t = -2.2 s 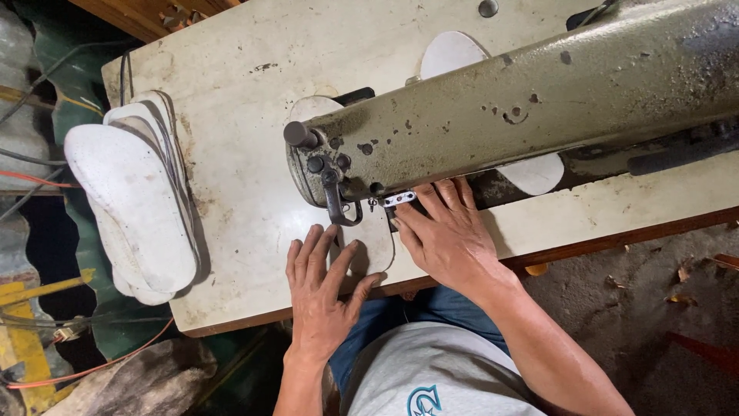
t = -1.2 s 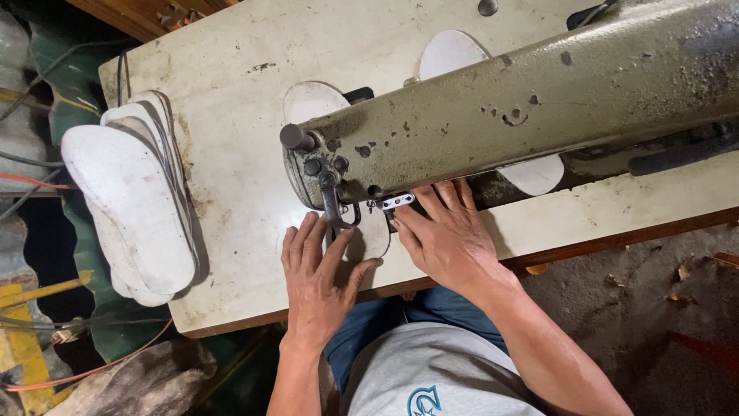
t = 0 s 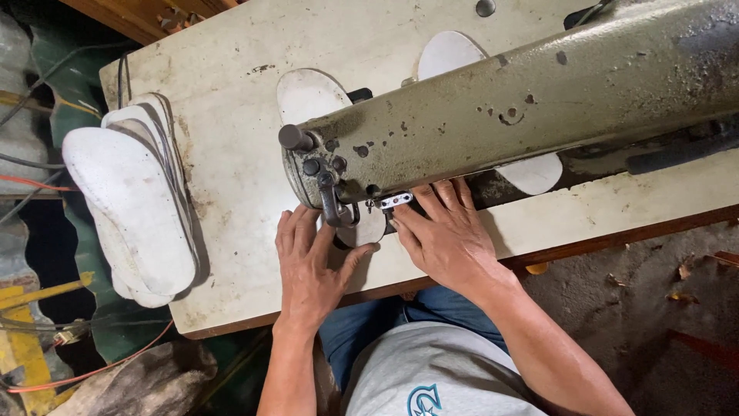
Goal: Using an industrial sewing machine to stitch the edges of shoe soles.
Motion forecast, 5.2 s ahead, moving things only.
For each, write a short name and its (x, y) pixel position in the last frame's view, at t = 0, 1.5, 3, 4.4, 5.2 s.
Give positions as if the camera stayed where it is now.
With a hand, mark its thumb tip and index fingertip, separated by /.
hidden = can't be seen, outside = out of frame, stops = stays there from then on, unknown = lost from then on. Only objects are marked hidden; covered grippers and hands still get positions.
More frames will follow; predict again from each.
white shoe sole: (336, 164) (331, 140) (294, 171) (340, 251) (362, 238)
left hand: (374, 248)/(344, 217) (361, 231)/(339, 201) (349, 221)/(331, 221) (415, 288)/(382, 246) (395, 337)/(368, 258)

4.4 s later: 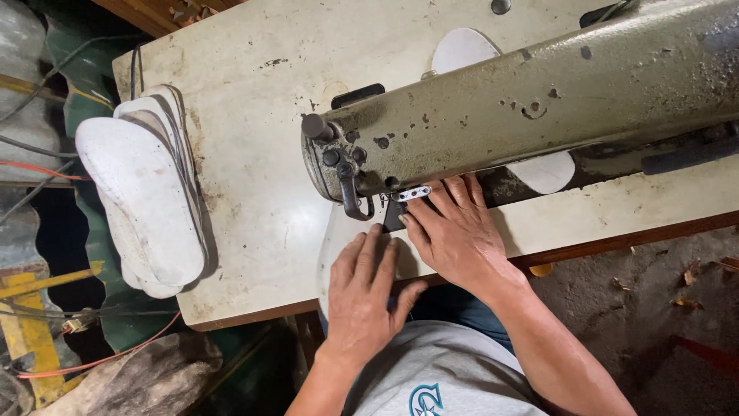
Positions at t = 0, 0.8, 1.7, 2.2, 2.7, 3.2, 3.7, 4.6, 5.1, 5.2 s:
white shoe sole: (350, 245) (372, 233) (374, 229) (373, 225) (371, 218) (368, 211) (367, 204) (362, 189) (361, 186) (361, 183)
left hand: (425, 284)/(393, 241) (403, 332)/(378, 253) (401, 325)/(374, 250) (396, 316)/(368, 245) (392, 310)/(365, 240) (389, 303)/(363, 235) (385, 295)/(360, 231) (381, 281)/(352, 221) (380, 275)/(350, 215) (381, 275)/(350, 214)

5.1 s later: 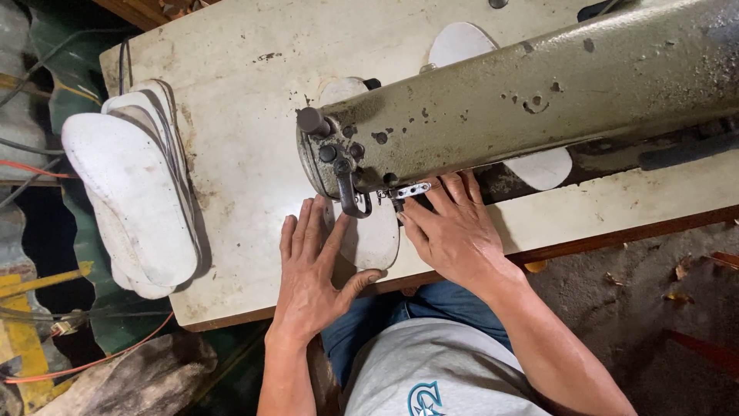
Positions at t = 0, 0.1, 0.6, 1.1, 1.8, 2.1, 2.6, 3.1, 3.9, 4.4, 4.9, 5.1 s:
white shoe sole: (358, 183) (359, 180) (356, 170) (354, 163) (351, 153) (349, 147) (345, 142) (342, 136) (336, 125) (329, 122) (308, 145) (301, 167)
left hand: (378, 273)/(347, 212) (379, 273)/(347, 211) (380, 266)/(343, 209) (379, 258)/(339, 204) (379, 245)/(339, 203) (385, 240)/(337, 208) (384, 234)/(337, 210) (382, 229)/(338, 192) (376, 221)/(340, 173) (376, 214)/(348, 207) (371, 216)/(342, 193) (371, 225)/(344, 202)

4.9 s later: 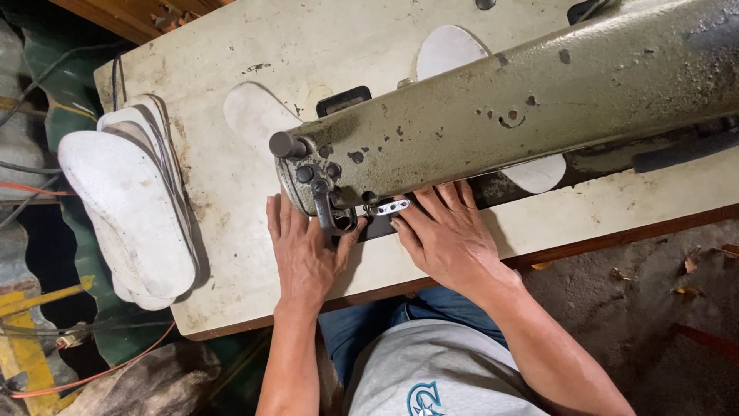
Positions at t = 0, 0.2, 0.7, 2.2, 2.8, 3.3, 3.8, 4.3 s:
white shoe sole: (298, 156) (292, 178) (310, 234) (348, 239) (354, 239) (357, 233) (356, 230) (354, 223)
left hand: (364, 225)/(334, 202) (364, 233)/(336, 211) (395, 266)/(361, 233) (352, 329)/(328, 294) (370, 331)/(345, 285) (383, 326)/(359, 270) (385, 319)/(360, 262) (390, 316)/(355, 257)
right hand: (402, 224)/(393, 204) (400, 223)/(396, 204) (400, 223)/(404, 211) (402, 223)/(406, 213) (402, 224)/(411, 218) (402, 223)/(412, 218) (399, 223)/(405, 211) (396, 227)/(395, 200)

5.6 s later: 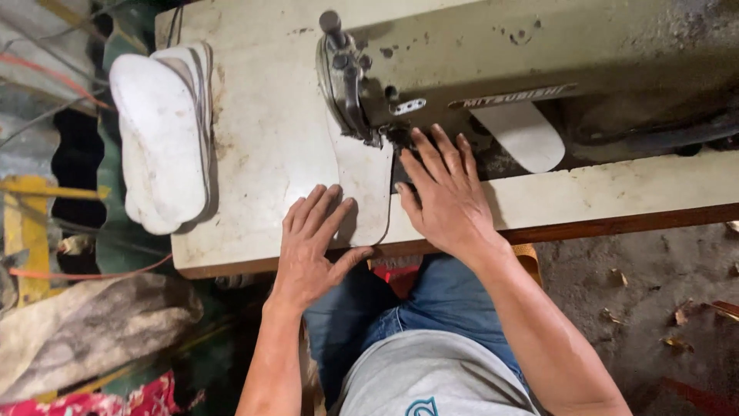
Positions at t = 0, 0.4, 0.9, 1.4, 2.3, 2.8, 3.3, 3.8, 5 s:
left hand: (375, 249)/(353, 200) (375, 242)/(353, 194) (382, 235)/(362, 180) (384, 237)/(361, 179) (379, 233)/(359, 178) (380, 233)/(360, 179) (379, 232)/(358, 178) (376, 232)/(357, 179) (382, 238)/(361, 183)
right hand: (398, 186)/(403, 154) (399, 181)/(395, 151) (402, 179)/(401, 161) (403, 182)/(397, 154) (401, 182)/(392, 147) (401, 182)/(391, 147) (609, 201)/(597, 162) outside outside

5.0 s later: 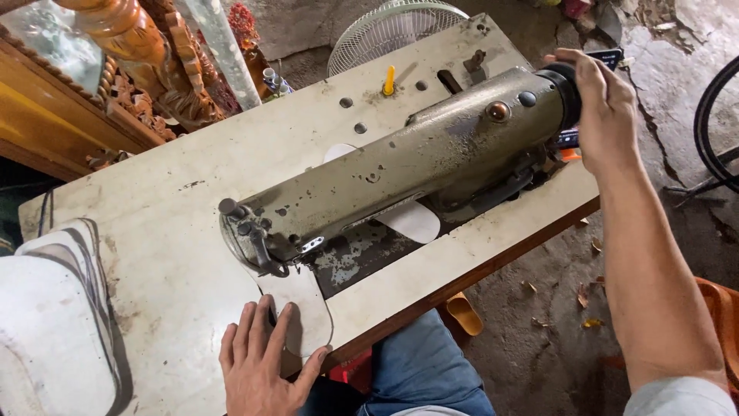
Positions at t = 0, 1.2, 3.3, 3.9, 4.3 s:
right hand: (587, 59)/(554, 57) (615, 40)/(581, 38) (326, 307)/(327, 253) (345, 293)/(330, 264) (341, 292)/(327, 261)

